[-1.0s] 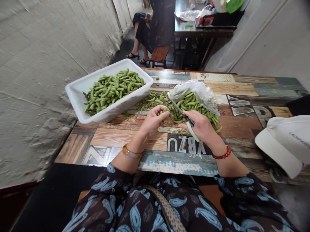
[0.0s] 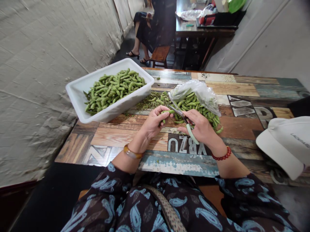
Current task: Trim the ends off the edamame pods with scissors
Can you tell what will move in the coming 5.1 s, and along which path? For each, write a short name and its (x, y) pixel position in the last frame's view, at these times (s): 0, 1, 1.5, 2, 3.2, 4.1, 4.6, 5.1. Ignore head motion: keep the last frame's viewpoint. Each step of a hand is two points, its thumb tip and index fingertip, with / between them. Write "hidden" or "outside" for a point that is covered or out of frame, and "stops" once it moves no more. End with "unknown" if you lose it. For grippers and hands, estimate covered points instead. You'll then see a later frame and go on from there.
scissors with pale green handles: (185, 118) (190, 116) (191, 114) (209, 105) (211, 104) (195, 113) (195, 114) (184, 121)
small handful of green edamame pods: (165, 116) (160, 119) (114, 71) hidden hidden hidden hidden hidden
left hand: (172, 114)/(167, 113) (166, 109)/(163, 112) (127, 73)/(123, 72) (180, 116)/(182, 114) (170, 111)/(173, 111) (176, 128)/(179, 128) (171, 115)/(172, 112) (173, 118)/(172, 116)
right hand: (179, 129)/(178, 115) (183, 121)/(184, 111) (184, 120)/(185, 109) (200, 108)/(199, 99) (201, 107)/(202, 98) (187, 115)/(188, 106) (186, 117)/(187, 108) (178, 133)/(177, 116)

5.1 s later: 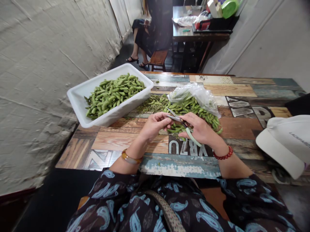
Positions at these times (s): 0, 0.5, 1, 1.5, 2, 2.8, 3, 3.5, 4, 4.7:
scissors with pale green handles: (184, 123) (181, 124) (185, 122) (186, 121) (181, 121) (181, 125) (182, 124) (188, 117) stops
small handful of green edamame pods: (168, 121) (168, 123) (168, 121) (164, 116) (165, 119) (167, 123) (167, 122) (160, 112) (160, 116) (172, 128)
left hand: (173, 121)/(172, 118) (176, 125)/(175, 123) (174, 123)/(171, 121) (167, 115)/(164, 113) (171, 118)/(169, 117) (176, 121)/(173, 122) (176, 121)/(172, 122) (163, 112)/(162, 108) (163, 113)/(166, 110) (176, 135)/(175, 132)
right hand: (179, 135)/(177, 118) (178, 137)/(174, 120) (179, 130)/(178, 118) (179, 129)/(180, 117) (178, 132)/(176, 117) (178, 132)/(175, 119) (178, 131)/(175, 119) (182, 124)/(183, 113) stops

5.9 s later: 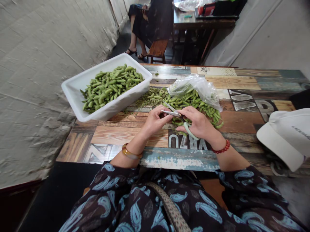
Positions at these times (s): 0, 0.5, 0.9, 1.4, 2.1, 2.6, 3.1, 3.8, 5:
scissors with pale green handles: (181, 117) (186, 115) (183, 115) (182, 116) (181, 118) (184, 117) (187, 114) (187, 114) (180, 117)
left hand: (174, 116)/(172, 117) (172, 114)/(167, 113) (166, 109)/(161, 108) (171, 112)/(173, 112) (175, 116)/(176, 116) (167, 109)/(168, 109) (170, 117)/(169, 118) (168, 117)/(167, 117) (173, 115)/(173, 116)
right hand: (177, 129)/(174, 113) (178, 123)/(179, 111) (177, 125)/(176, 110) (178, 126)/(175, 111) (176, 129)/(174, 113) (178, 124)/(177, 112) (179, 121)/(180, 108) (179, 121)/(180, 109) (176, 129)/(174, 114)

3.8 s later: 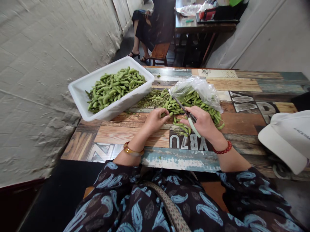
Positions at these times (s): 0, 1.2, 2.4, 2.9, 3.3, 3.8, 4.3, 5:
scissors with pale green handles: (188, 115) (181, 118) (183, 117) (187, 115) (187, 115) (185, 115) (181, 118) (184, 115)
small handful of green edamame pods: (165, 115) (164, 114) (164, 114) (155, 114) (164, 115) (165, 111) (164, 114) (161, 116)
left hand: (169, 117)/(168, 118) (174, 116)/(174, 116) (171, 113)/(167, 112) (161, 105)/(158, 107) (166, 117)/(167, 116) (168, 108)/(167, 112) (174, 115)/(173, 114) (168, 110)/(166, 109)
right hand: (180, 122)/(181, 110) (177, 129)/(175, 115) (176, 128)/(177, 114) (179, 122)/(180, 110) (179, 123)/(179, 111) (178, 125)/(179, 112) (176, 130)/(175, 114) (177, 125)/(178, 112)

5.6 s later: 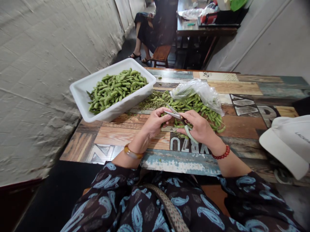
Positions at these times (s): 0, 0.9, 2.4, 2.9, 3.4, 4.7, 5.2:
scissors with pale green handles: (182, 119) (192, 115) (183, 119) (183, 121) (184, 122) (182, 121) (185, 117)
left hand: (174, 116)/(170, 115) (170, 112)/(169, 112) (175, 116)/(175, 115) (176, 119)/(175, 119) (175, 119)/(173, 118) (177, 119)/(173, 118) (168, 109)/(163, 112)
right hand: (178, 130)/(176, 115) (183, 121)/(184, 110) (179, 130)/(178, 114) (180, 131)/(177, 115) (180, 129)/(178, 118) (177, 130)/(176, 119) (179, 126)/(180, 115)

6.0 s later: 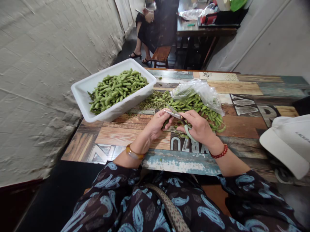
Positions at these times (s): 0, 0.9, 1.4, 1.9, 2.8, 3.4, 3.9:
scissors with pale green handles: (182, 119) (183, 120) (191, 115) (190, 115) (211, 106) (208, 107) (196, 114)
small handful of green edamame pods: (166, 121) (167, 120) (149, 109) hidden hidden hidden hidden
left hand: (174, 111)/(171, 116) (175, 113)/(171, 118) (152, 99)/(153, 103) (114, 62)/(112, 59) (189, 122)/(197, 123) (182, 116)/(180, 111) (177, 113)/(175, 111)
right hand: (178, 127)/(177, 115) (179, 127)/(178, 117) (184, 120)/(185, 111) (184, 121)/(185, 112) (200, 108)/(200, 99) (197, 109)/(198, 101) (186, 119)/(188, 107)

